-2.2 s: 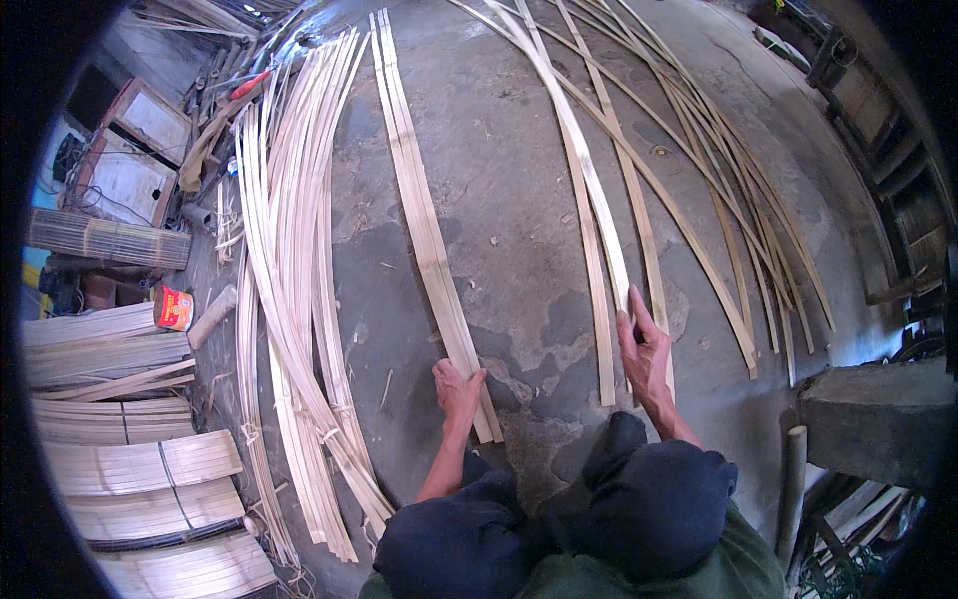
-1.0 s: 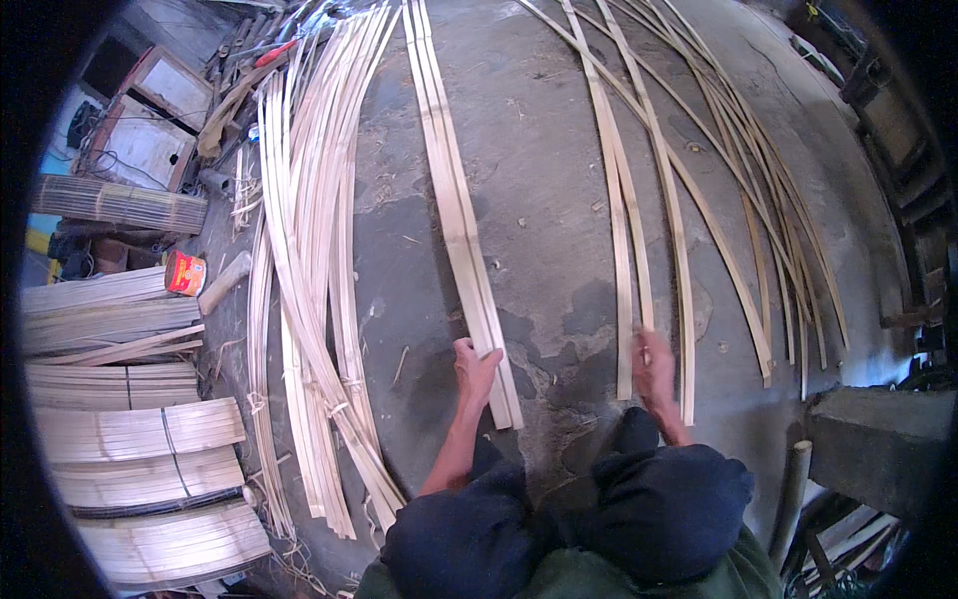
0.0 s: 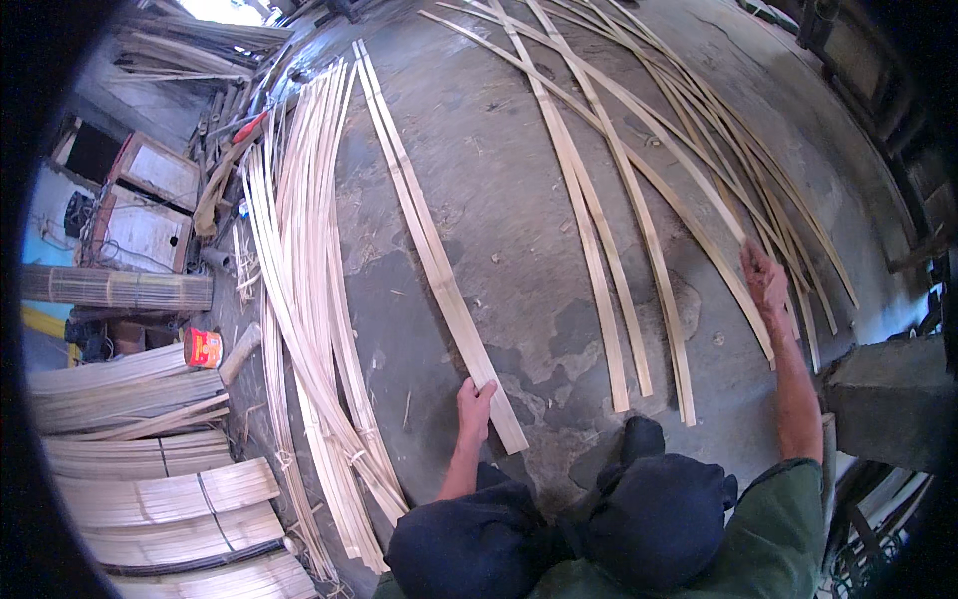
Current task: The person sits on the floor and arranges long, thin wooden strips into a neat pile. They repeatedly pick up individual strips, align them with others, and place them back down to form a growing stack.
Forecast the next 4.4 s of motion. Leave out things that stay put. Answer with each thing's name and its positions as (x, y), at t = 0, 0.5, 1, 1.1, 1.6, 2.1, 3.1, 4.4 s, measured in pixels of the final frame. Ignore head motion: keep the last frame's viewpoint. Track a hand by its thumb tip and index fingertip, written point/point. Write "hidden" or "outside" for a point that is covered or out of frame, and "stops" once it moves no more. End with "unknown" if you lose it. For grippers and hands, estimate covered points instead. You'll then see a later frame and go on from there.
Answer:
narrow bamboo strip: (662, 135) (697, 130) (669, 145) (669, 145) (669, 145) (669, 145) (669, 145) hidden
wide bamboo strip: (425, 225) (429, 222) (457, 231) (457, 232) (520, 183) (581, 190) stops
flat bamboo strip: (413, 228) (422, 220) (434, 234) (428, 238) (425, 254) (422, 246) (521, 180) (651, 175)
left hand: (494, 383)/(490, 379) (492, 387)/(488, 384) (527, 382)/(528, 377) (527, 383)/(528, 377) (517, 384)/(523, 381) (505, 385)/(513, 394) (611, 392)/(602, 362) (505, 445)/(504, 436)
right hand: (744, 252)/(749, 241) (781, 223)/(787, 220) (548, 377)/(540, 384) (547, 378)/(540, 384) (597, 342)/(607, 312) (612, 327)/(626, 301) (600, 313)/(598, 303) (742, 276)/(750, 257)

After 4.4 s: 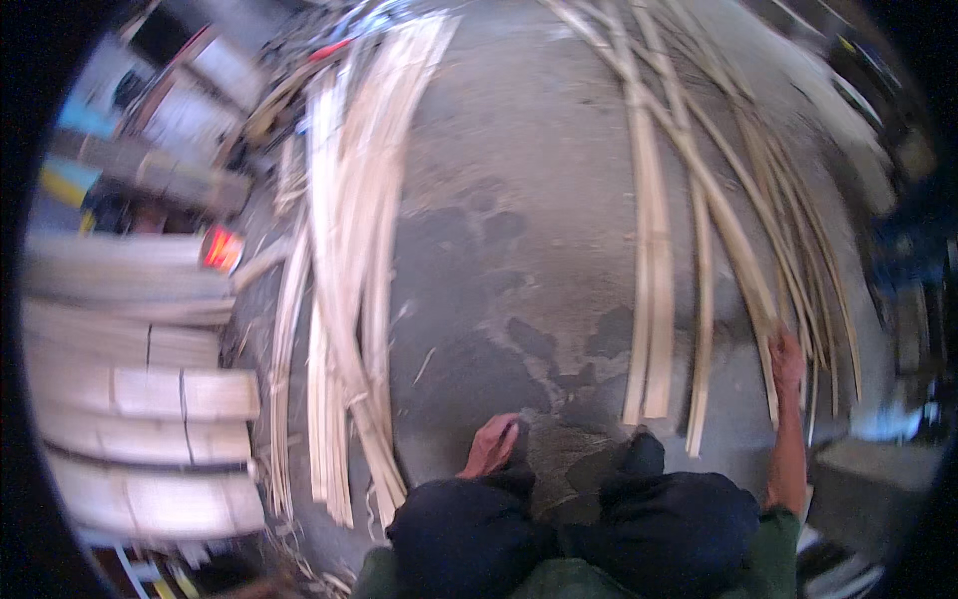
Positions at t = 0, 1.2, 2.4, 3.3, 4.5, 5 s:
long tied bundle of bamboo strips: (323, 240) (308, 265) (289, 263) stops
thick bundle of bamboo strips: (379, 240) (379, 240) (367, 263) (371, 243) (449, 239) (464, 257)
flat bamboo strip: (721, 217) hidden hidden (690, 228) stops
thin bamboo tie: hidden (380, 370) (380, 370) (380, 370) (380, 370) (469, 348)
left hand: (514, 427)/(515, 417) (370, 384)/(344, 373) (398, 411)/(377, 410) (431, 518)/(406, 514) (466, 412)/(463, 408) (486, 395)/(482, 392)
right hand: (773, 338)/(784, 323) (731, 321)/(732, 308) (588, 269)/(584, 257) (357, 351)/(354, 361) (478, 259)/(478, 263) (471, 343)/(462, 329)

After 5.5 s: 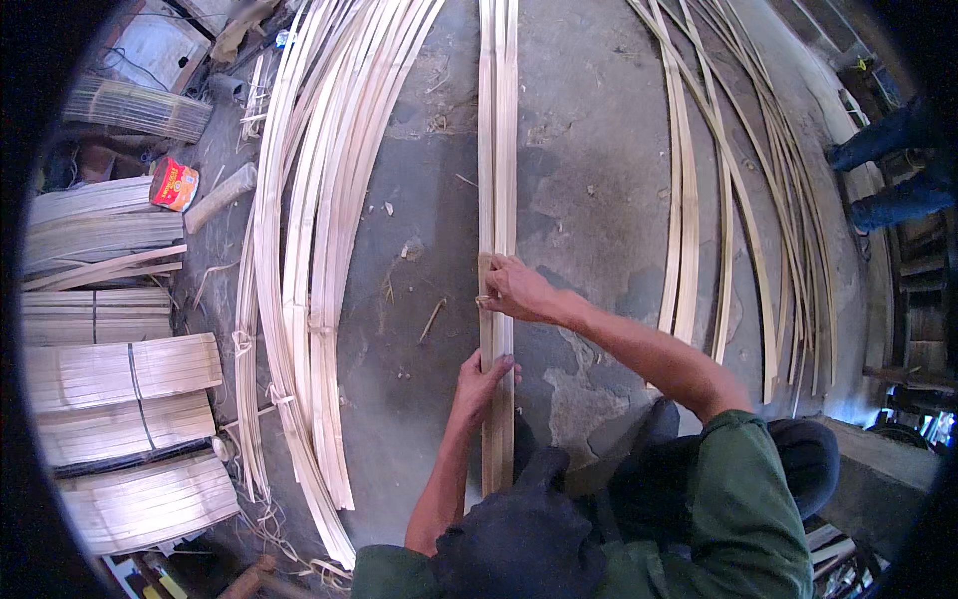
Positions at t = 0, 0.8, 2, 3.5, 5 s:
thick bundle of bamboo strips: (498, 180) (493, 176) (496, 207) (491, 213) (364, 219)
thin bamboo tie: (488, 301) (477, 324) (494, 298) (449, 330) hidden
left hand: (509, 357)/(507, 357) (507, 358)/(507, 356) (491, 304)/(482, 307) (415, 327)/(447, 325) (459, 363)/(416, 340)
right hand: (485, 303)/(492, 292) (483, 317)/(485, 312) (522, 291)/(516, 269) (516, 334)/(526, 324) (315, 325)/(310, 337)

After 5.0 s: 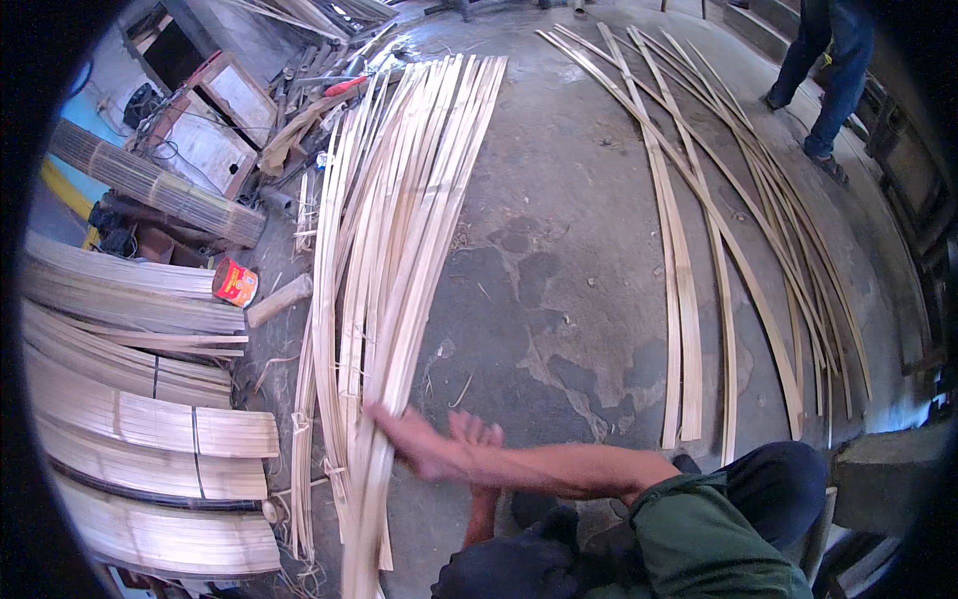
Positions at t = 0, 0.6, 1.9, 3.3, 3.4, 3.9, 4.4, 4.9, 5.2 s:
thick bundle of bamboo strips: (407, 322) (350, 333) outside (628, 232) (619, 231) (623, 235) (610, 227) (600, 218) (610, 242)
left hand: (490, 438)/(454, 420) (264, 489)/(256, 452) unknown
right hand: (369, 401)/(364, 413) (380, 366)/(322, 302) (810, 277)/(728, 58) (682, 407)/(677, 408) (671, 396)/(669, 396) (627, 261)/(627, 267) (659, 453)/(661, 440) (622, 437)/(621, 439) (639, 408)/(638, 413)

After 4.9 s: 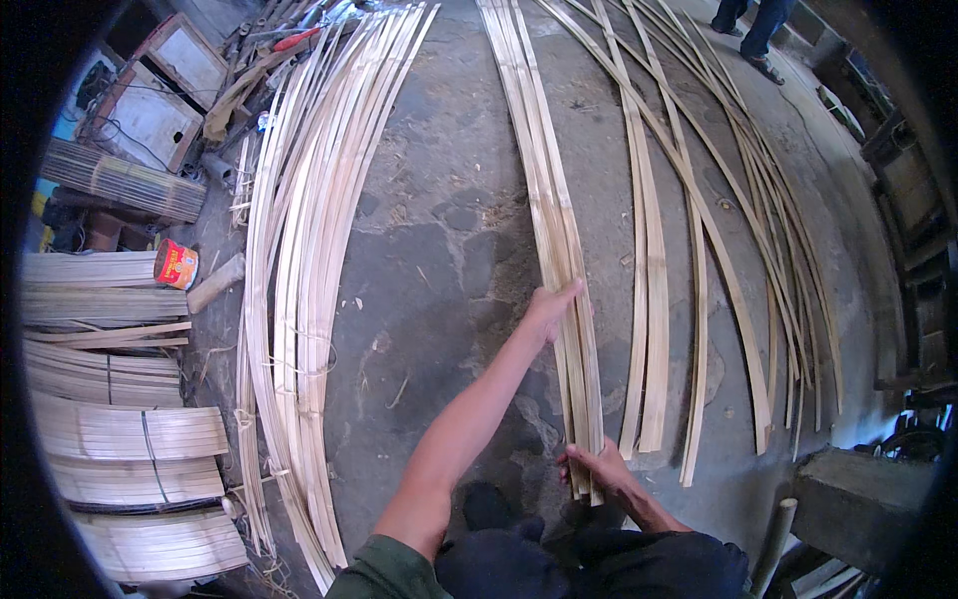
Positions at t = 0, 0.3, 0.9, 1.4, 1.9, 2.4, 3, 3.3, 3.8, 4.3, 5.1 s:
thick bundle of bamboo strips: (551, 210) (559, 243) (625, 309) (600, 261) stops
slender bamboo strip: hidden hidden hidden (521, 234) (490, 230) (494, 248) (495, 256) (491, 243) (494, 239) (492, 243) (496, 259)
tan bamboo strip: hidden hidden hidden hidden (543, 259) (512, 286) (516, 285) (505, 268) (504, 261) (506, 266) (504, 272)
tan bamboo strip: hidden hidden hidden hidden hidden hidden hidden hidden (553, 240) (520, 251) (527, 269)
left hand: (580, 279)/(582, 292) (574, 264)/(557, 267) (595, 394)/(582, 392) (541, 378)/(542, 384) (513, 379)/(524, 382) (523, 391)/(523, 391) (526, 400)/(521, 396) (524, 400)/(518, 397) (534, 396)/(530, 393) (530, 401)/(523, 398) (521, 409)/(503, 407)
right hand: (567, 448)/(567, 447) (588, 417)/(586, 418) (616, 402)/(637, 377) (627, 388)/(630, 385) (566, 399)/(571, 378) (541, 420)/(547, 396) (568, 407)/(580, 380) (596, 390)/(606, 364) (582, 394)/(591, 365) (549, 408)/(553, 383) (559, 410)/(563, 382)

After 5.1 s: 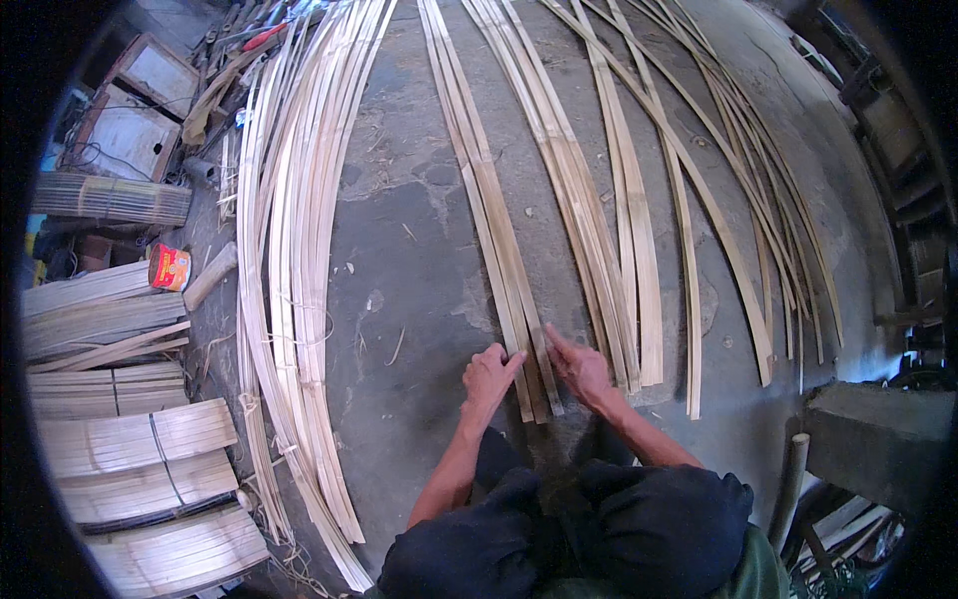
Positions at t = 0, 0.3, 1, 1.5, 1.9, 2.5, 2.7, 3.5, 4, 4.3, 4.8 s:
slender bamboo strip: (476, 198) (465, 183) (465, 183) (465, 183) (465, 183) (466, 180) (465, 179) (440, 180) (426, 177) (423, 188) (431, 195)
tan bamboo strip: (491, 198) (491, 198) (491, 198) (491, 198) (491, 198) (469, 179) (466, 179) (442, 190) stops
tan bamboo strip: (504, 198) (487, 180) (487, 180) (487, 180) (487, 180) (483, 177) (479, 177) (466, 181) (466, 180) (458, 188) (456, 196)
long bamboo strip: hidden hidden (553, 160) (511, 178) (508, 175) (500, 175) (498, 174) (491, 183) stops
left hand: (520, 355)/(502, 355) (544, 349)/(525, 317) (550, 349)/(535, 311) (536, 342)/(529, 309) (526, 339)/(502, 309) (530, 325)/(510, 322) (529, 316)/(520, 317) (494, 300)/(502, 303) (486, 296)/(492, 300) (486, 319)/(488, 320) (492, 323)/(488, 328)
right hand: (558, 351)/(558, 323) (608, 327)/(618, 302) (596, 325)/(604, 300) (555, 344)/(559, 321) (557, 346)/(563, 324) (546, 338)/(551, 315) (545, 340)/(550, 314) (532, 343)/(536, 314) (527, 339)/(532, 311) (515, 357)/(522, 327) (517, 367)/(522, 336)

